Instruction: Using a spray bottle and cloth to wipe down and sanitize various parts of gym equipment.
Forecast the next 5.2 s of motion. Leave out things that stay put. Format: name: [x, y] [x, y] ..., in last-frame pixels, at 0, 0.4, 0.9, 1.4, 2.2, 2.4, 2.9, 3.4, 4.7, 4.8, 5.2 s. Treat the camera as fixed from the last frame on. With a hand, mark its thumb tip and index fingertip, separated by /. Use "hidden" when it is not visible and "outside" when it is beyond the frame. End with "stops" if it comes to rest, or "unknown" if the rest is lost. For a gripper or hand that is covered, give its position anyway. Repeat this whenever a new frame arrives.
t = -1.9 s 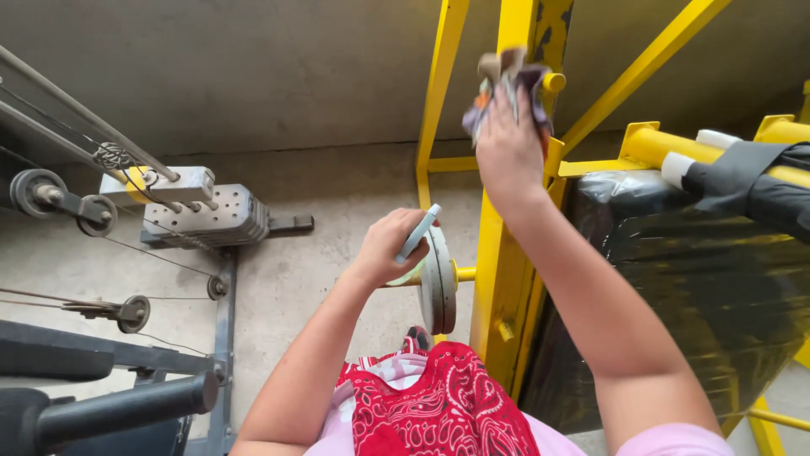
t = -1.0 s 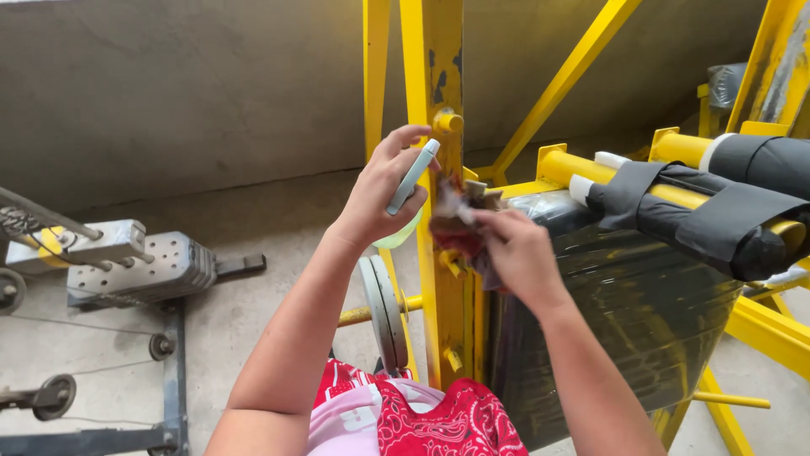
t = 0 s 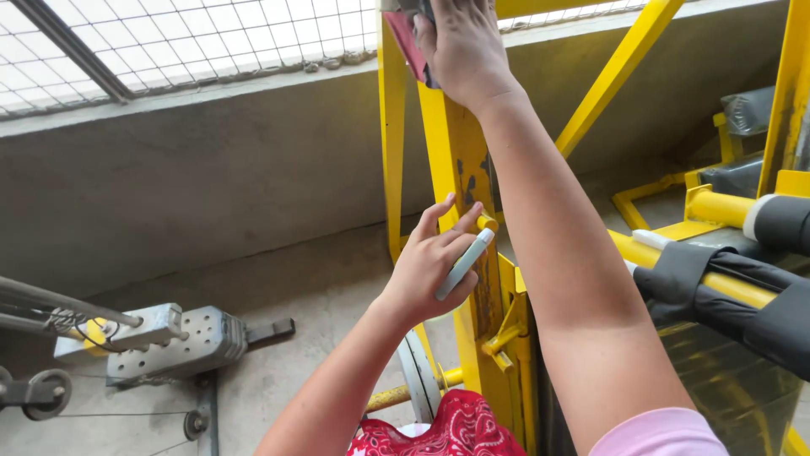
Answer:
green spray bottle: [461, 269] [441, 280] [463, 380] outside outside outside outside outside outside outside outside
multicolored cleaning cloth: [429, 124] [425, 103] [510, 259] [469, 379] outside outside outside outside outside outside outside
left hand: [464, 270]/[482, 247] [454, 276]/[481, 236] [464, 381]/[485, 350] outside/[408, 448] outside outside outside outside outside outside outside

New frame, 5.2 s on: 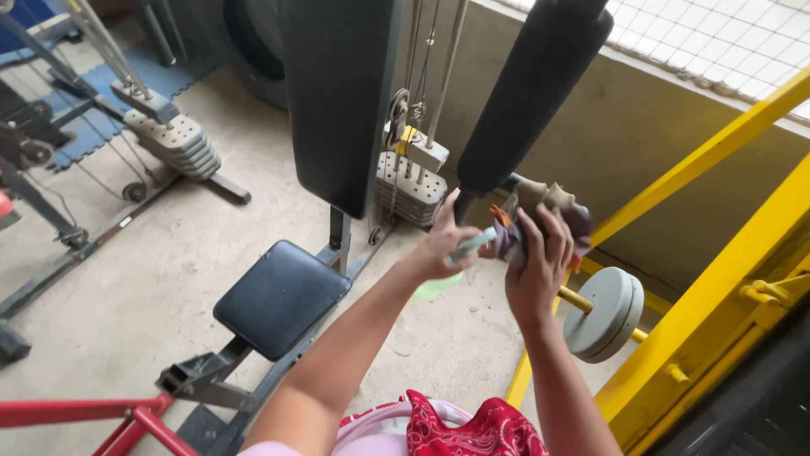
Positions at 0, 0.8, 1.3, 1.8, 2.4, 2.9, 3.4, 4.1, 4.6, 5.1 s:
green spray bottle: [456, 260] [443, 226] [442, 243] [447, 242] [441, 251] [440, 262] [438, 262] [425, 272] [394, 281] [388, 281]
multicolored cleaning cloth: [542, 218] [553, 24] outside outside [587, 31] [485, 182] [487, 98] [431, 196] [457, 112] [388, 207]
left hand: [473, 261]/[481, 236] [458, 224]/[471, 211] [453, 237]/[463, 229] [460, 237]/[472, 226] [454, 244]/[462, 234] [461, 248]/[466, 217] [449, 256]/[458, 243] [446, 267]/[456, 223] [414, 273]/[422, 255] [408, 274]/[420, 241]
right hand: [523, 248]/[518, 211] [521, 20]/outside outside outside [605, 17]/[596, 11] [476, 203]/[518, 173] [480, 119]/[514, 73] [421, 208]/[407, 185] [407, 121]/[424, 94] [369, 235]/[376, 218]

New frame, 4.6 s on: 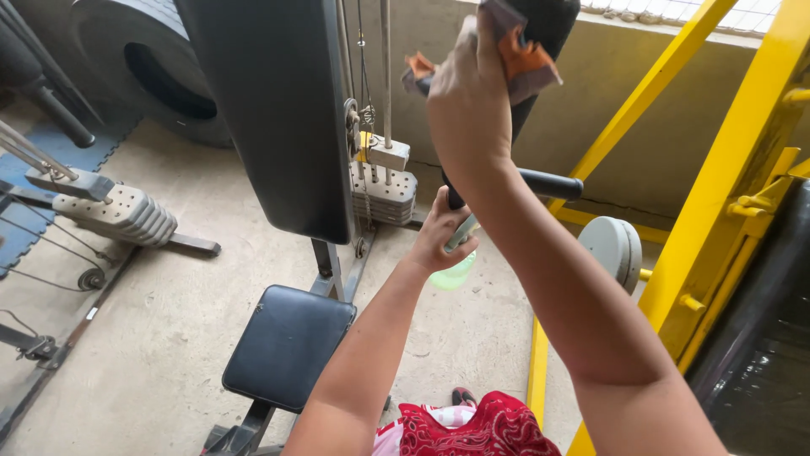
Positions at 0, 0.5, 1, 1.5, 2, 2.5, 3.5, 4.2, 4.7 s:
green spray bottle: [456, 253] [445, 257] [477, 240] [476, 257] [437, 327] [388, 404] [324, 331] [337, 308] [347, 313]
multicolored cleaning cloth: [504, 61] [460, 175] [568, 48] [517, 209] [460, 281] [397, 351] hidden [324, 49] [310, 66]
left hand: [474, 240]/[477, 221] [463, 244]/[467, 208] [488, 231]/[494, 213] [494, 237]/[493, 210] [452, 318]/[447, 292] [399, 381]/[386, 357] [333, 321]/[332, 305] [347, 298]/[347, 283] [354, 300]/[351, 287]
right hand: [451, 84]/[465, 50] [447, 208]/[450, 189] [560, 67]/[542, 72] [535, 220]/[518, 187] [465, 276]/[447, 271] [394, 350]/[384, 348] unknown

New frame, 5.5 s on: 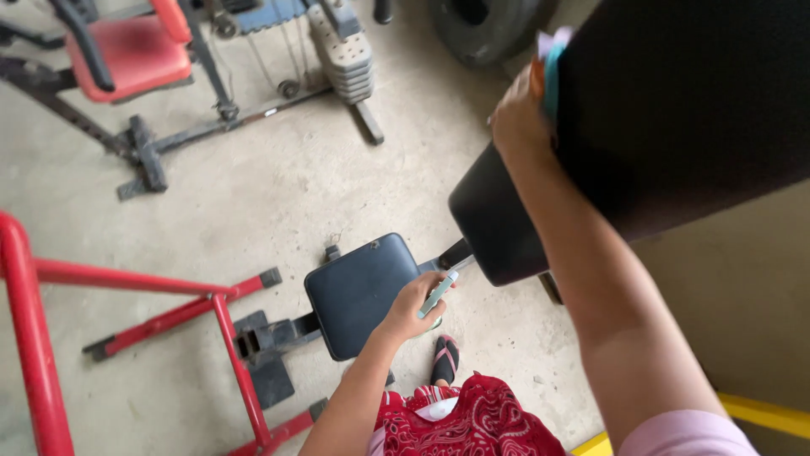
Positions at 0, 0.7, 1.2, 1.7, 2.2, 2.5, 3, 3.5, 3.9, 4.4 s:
green spray bottle: [434, 301] [391, 334] [424, 302] [415, 307] [365, 317] [353, 326] [332, 334] [323, 327] [289, 355] [290, 337]
multicolored cleaning cloth: [548, 73] [456, 221] [546, 191] [515, 218] [487, 242] [436, 291] [363, 295] [389, 279] [378, 259] [312, 292]
left hand: [445, 300]/[450, 284] [400, 337]/[403, 318] [433, 305]/[441, 285] [430, 307]/[441, 296] [382, 312]/[385, 297] [359, 330]/[361, 310] [354, 329]/[349, 320] [330, 326]/[327, 305] [297, 346]/[290, 332] [294, 329]/[289, 317]
right hand: [507, 100]/[523, 79] [458, 246]/[446, 222] [517, 205]/[532, 167] [750, 54]/outside [479, 240]/[522, 240] [444, 278]/[459, 275] [380, 292]/[364, 297] [391, 271]/[375, 265] [358, 276]/[376, 254] [323, 321]/[310, 301]

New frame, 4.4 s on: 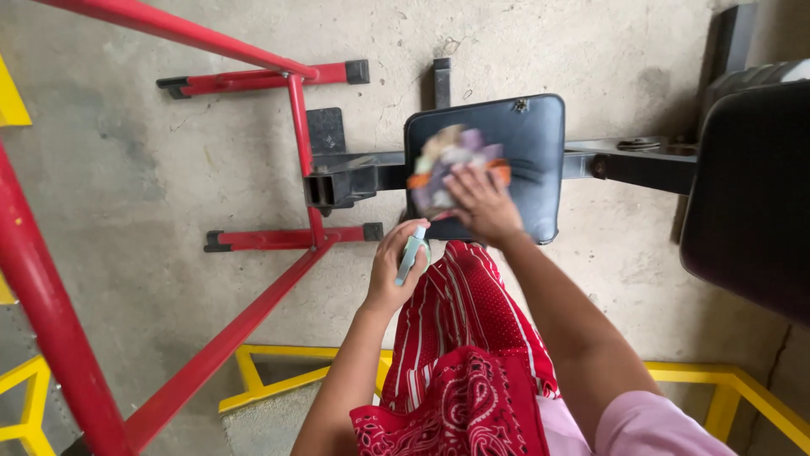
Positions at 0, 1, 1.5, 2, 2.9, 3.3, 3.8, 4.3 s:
green spray bottle: [413, 256] [395, 193] [413, 216] [417, 220] [415, 228] [414, 199] [418, 184] [408, 194]
multicolored cleaning cloth: [456, 167] [433, 87] [506, 128] [510, 120] [504, 128] [512, 121] [522, 109] [479, 119]
left hand: [422, 247]/[422, 226] [403, 185]/[397, 162] [428, 209]/[418, 186] [433, 217]/[424, 192] [426, 223]/[422, 202] [426, 194]/[424, 172] [432, 177]/[429, 155] [418, 186]/[410, 168]
right hand: [452, 212]/[447, 177] [404, 93]/[408, 76] [471, 150]/[493, 120] [480, 146]/[489, 110] [468, 146]/[489, 119] [479, 143]/[500, 114] [491, 131]/[513, 101] [443, 146]/[461, 111]

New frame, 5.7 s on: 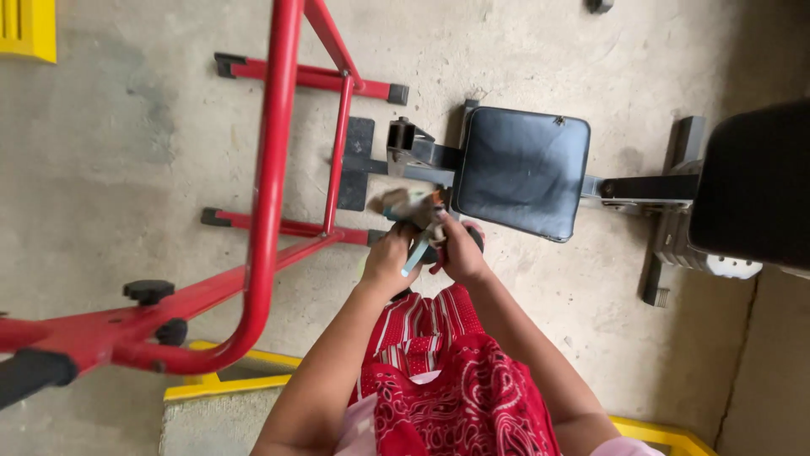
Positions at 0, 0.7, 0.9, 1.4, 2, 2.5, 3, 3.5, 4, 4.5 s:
green spray bottle: [415, 256] [364, 216] [420, 160] [472, 51] [494, 33] [505, 2] [564, 70] [419, 229] [351, 254] [359, 228]
multicolored cleaning cloth: [420, 213] [337, 81] outside outside outside outside outside outside [370, 103] [328, 114]
left hand: [418, 254]/[415, 231] [378, 199]/[357, 165] [427, 151]/[405, 106] [485, 46]/[436, 17] [490, 27]/outside [511, 8]/outside [588, 68]/[573, 14] [429, 228]/[429, 193] [352, 243]/[344, 220] [359, 218]/[358, 197]
right hand: [450, 209]/[432, 213] [328, 121]/[315, 127] [371, 32]/[361, 49] outside outside outside outside [388, 28]/outside [340, 152]/[342, 89] [279, 117]/[330, 110]

